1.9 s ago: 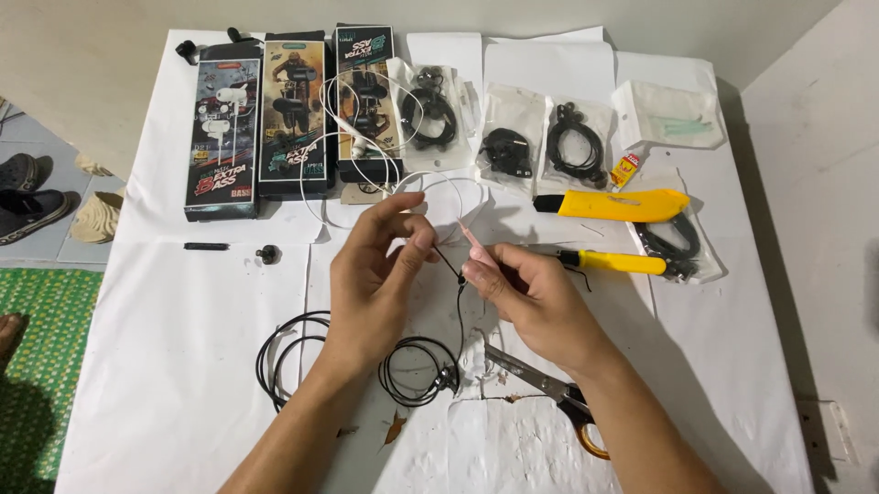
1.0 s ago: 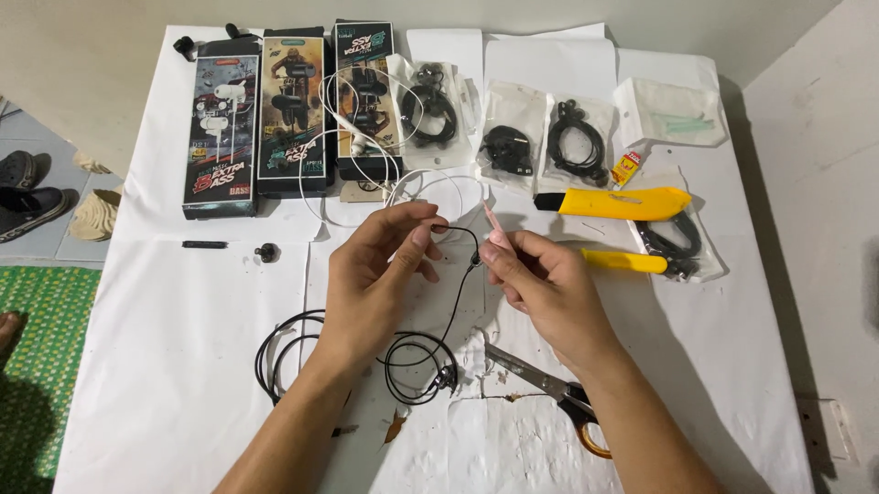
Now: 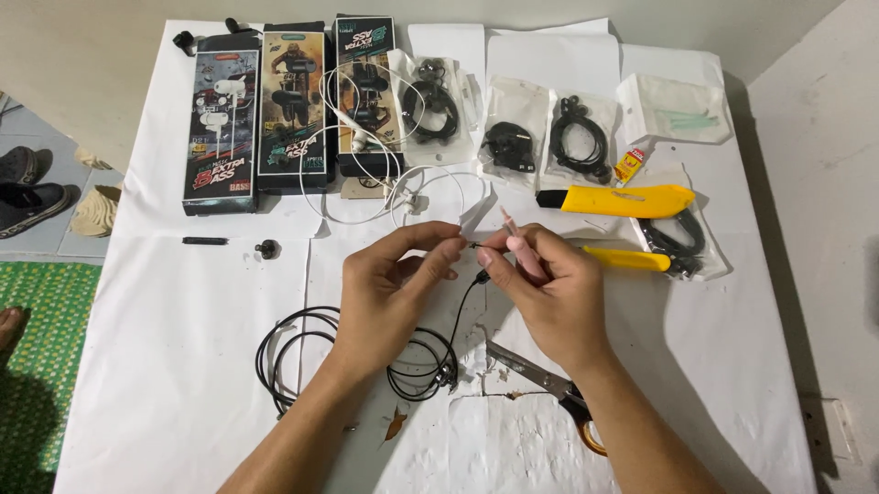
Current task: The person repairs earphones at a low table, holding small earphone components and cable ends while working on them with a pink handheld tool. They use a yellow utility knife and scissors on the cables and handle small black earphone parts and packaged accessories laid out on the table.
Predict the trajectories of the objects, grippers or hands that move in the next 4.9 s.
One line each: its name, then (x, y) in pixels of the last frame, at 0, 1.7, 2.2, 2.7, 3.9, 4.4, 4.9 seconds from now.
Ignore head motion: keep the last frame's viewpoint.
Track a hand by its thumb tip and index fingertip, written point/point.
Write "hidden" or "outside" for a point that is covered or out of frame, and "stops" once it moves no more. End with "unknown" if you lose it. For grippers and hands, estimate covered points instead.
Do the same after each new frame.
pink handheld tool: (522, 250) (507, 272) (505, 262) (522, 241) (588, 192) (562, 225) (541, 236)
left hand: (457, 247)/(456, 230) (366, 389)/(355, 371) unknown
right hand: (483, 254)/(487, 252) (482, 275)/(479, 275) (483, 272)/(479, 266) (490, 246)/(486, 240) (540, 211)/(553, 194) (509, 240)/(513, 216) (492, 260)/(496, 243)

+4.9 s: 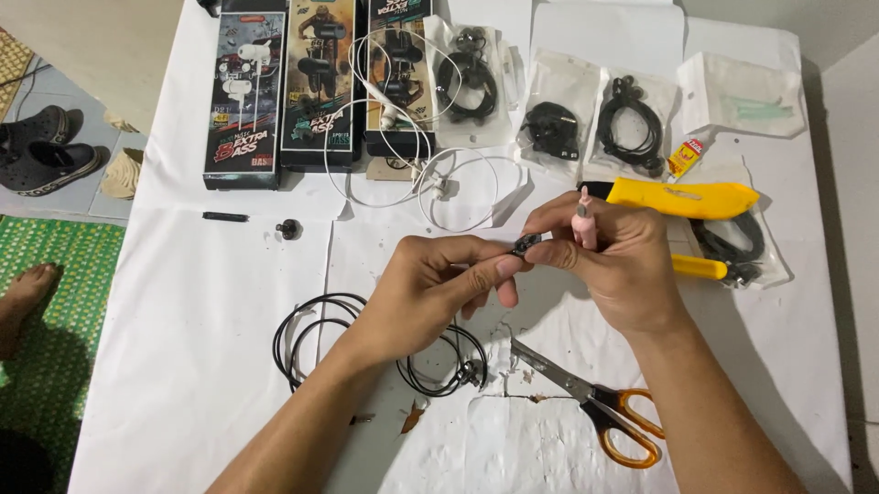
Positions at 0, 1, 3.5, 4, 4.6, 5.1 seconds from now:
pink handheld tool: (584, 226) (523, 217) (524, 243) (520, 245) (533, 249) (548, 217)
thin black wired earphones: (444, 354) (440, 352) (467, 346) (463, 346) (456, 352) (436, 355)
left hand: (508, 267)/(519, 273) (475, 224)/(488, 226) unknown
right hand: (526, 250)/(532, 231) (525, 220)/(497, 188) (500, 251)/(508, 254) (496, 255)/(502, 256) (503, 252)/(501, 253) (506, 231)/(499, 224)

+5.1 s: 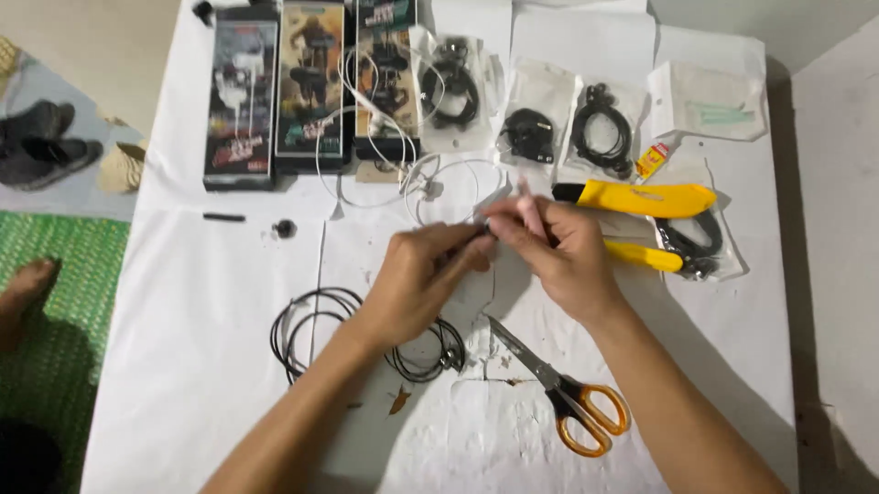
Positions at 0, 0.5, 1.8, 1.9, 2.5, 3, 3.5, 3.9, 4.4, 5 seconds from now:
pink handheld tool: (532, 215) (517, 214) (477, 207) (479, 205) (478, 207) (523, 203) (491, 220) (520, 224) (472, 342) (529, 195)
thin black wired earphones: (429, 346) (429, 350) (430, 343) (429, 341) (427, 339) (429, 343) (433, 341) (426, 335) (431, 339) (461, 230)
left hand: (491, 255)/(494, 246) (477, 224)/(493, 236) (470, 222)/(471, 242) (468, 222)/(473, 236) (467, 225)/(472, 232) (475, 236)/(477, 234) (469, 226)/(470, 230) (406, 183)/(415, 207) (423, 209)/(409, 221) (427, 201)/(432, 161)
right hand: (492, 229)/(487, 222) (521, 203)/(495, 187) (480, 216)/(469, 201) (480, 214)/(469, 200) (481, 224)/(472, 211) (502, 211)/(494, 228) (498, 218)/(480, 230) (507, 234)/(508, 244) (469, 376)/(456, 347) (486, 222)/(492, 203)

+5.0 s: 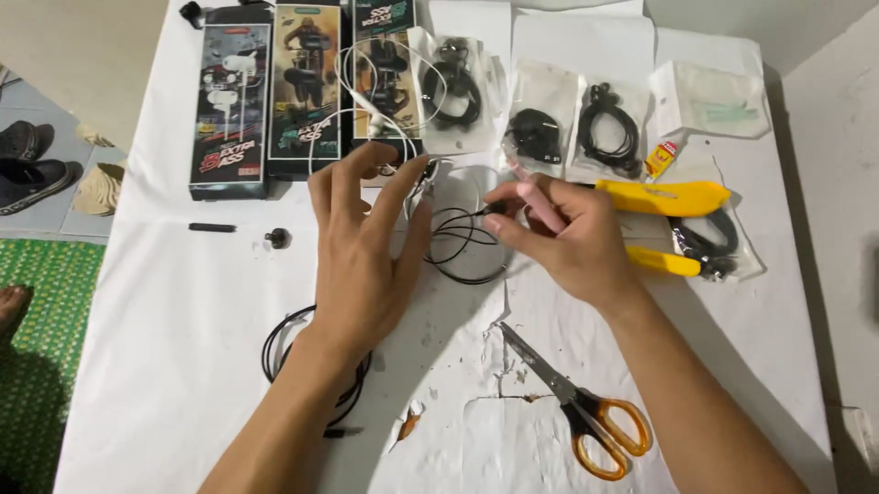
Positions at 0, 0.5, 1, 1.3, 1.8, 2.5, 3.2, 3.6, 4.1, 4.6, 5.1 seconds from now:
pink handheld tool: (537, 200) (544, 211) (544, 197) (539, 197) (531, 202) (532, 206) (535, 211) (537, 212) (528, 209) (523, 219) (513, 209)
thin black wired earphones: (464, 239) (477, 255) (484, 263) (485, 267) (474, 259) (475, 273) (464, 282) (462, 284) (459, 286) (454, 284) (450, 286)
small dark silicone ear tip: hidden hidden hidden hidden hidden hidden (492, 232) (495, 232) (499, 220) (495, 220) (476, 270)
left hand: (428, 206)/(435, 161) (479, 230)/(481, 228) (482, 236)/(489, 238) (481, 236)/(488, 233) (509, 270)/(487, 214) (479, 238)/(482, 225) (464, 235)/(479, 234) (457, 229)/(476, 233) (466, 233)/(483, 226) (463, 227)/(481, 228) (459, 232)/(473, 220)
right hand: (490, 230)/(496, 209) (502, 213)/(495, 224) (517, 205)/(506, 225) (515, 201)/(510, 236) (511, 222)/(503, 230) (503, 238)/(502, 225) (511, 238)/(505, 225) (516, 235)/(510, 223) (505, 227)/(507, 222) (507, 235)/(505, 216) (508, 221)/(489, 195)

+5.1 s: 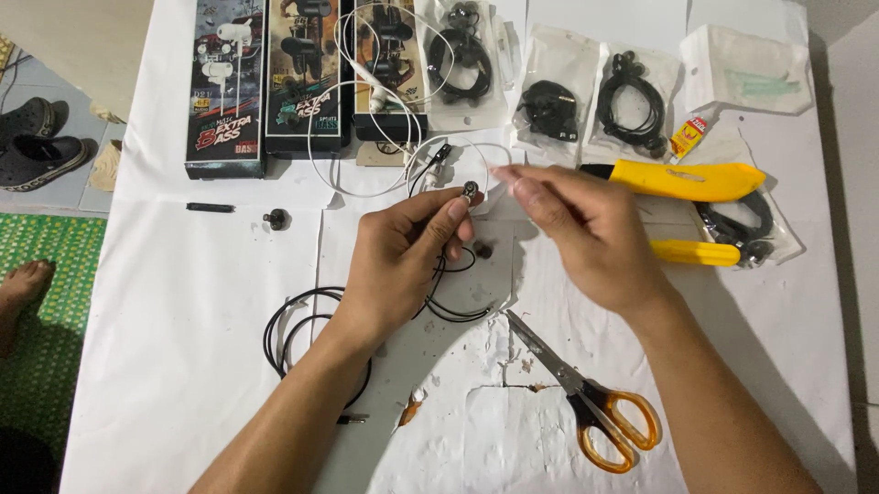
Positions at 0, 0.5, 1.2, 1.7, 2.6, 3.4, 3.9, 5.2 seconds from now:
pink handheld tool: (522, 185) (489, 196) (491, 196) (492, 195) (487, 194) (479, 199) (476, 201) (506, 189)
left hand: (461, 211)/(478, 198) (464, 213)/(482, 205) (463, 216)/(482, 205) (469, 217)/(487, 211) (468, 216)/(487, 213) (479, 221)/(483, 217) (467, 212)/(485, 213) (485, 218)/(476, 198)
right hand: (515, 199)/(496, 170) (494, 209)/(484, 179) (494, 212)/(478, 184) (497, 213)/(482, 183) (494, 211)/(477, 183) (490, 204)/(469, 188) (489, 209)/(467, 191) (511, 199)/(485, 170)

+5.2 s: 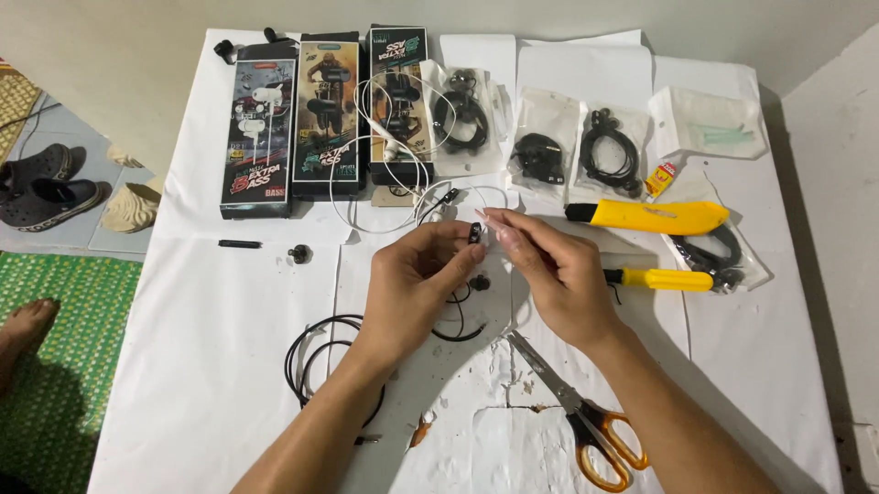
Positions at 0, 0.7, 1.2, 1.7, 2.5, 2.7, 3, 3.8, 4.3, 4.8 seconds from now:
pink handheld tool: (500, 226) (492, 231) (491, 228) (488, 228) (481, 236) (484, 233) (478, 237) (484, 228) stops
left hand: (483, 252)/(474, 235) (493, 261)/(485, 240) (472, 249)/(489, 248) (465, 245)/(481, 250) (464, 248)/(478, 252) (458, 244)/(480, 261) (454, 242)/(478, 261) (456, 245)/(480, 267) (457, 247)/(480, 269) (454, 240)/(479, 282)
right hand: (505, 235)/(482, 211) (500, 239)/(477, 219) (498, 237)/(477, 216) (492, 239)/(473, 216) stops

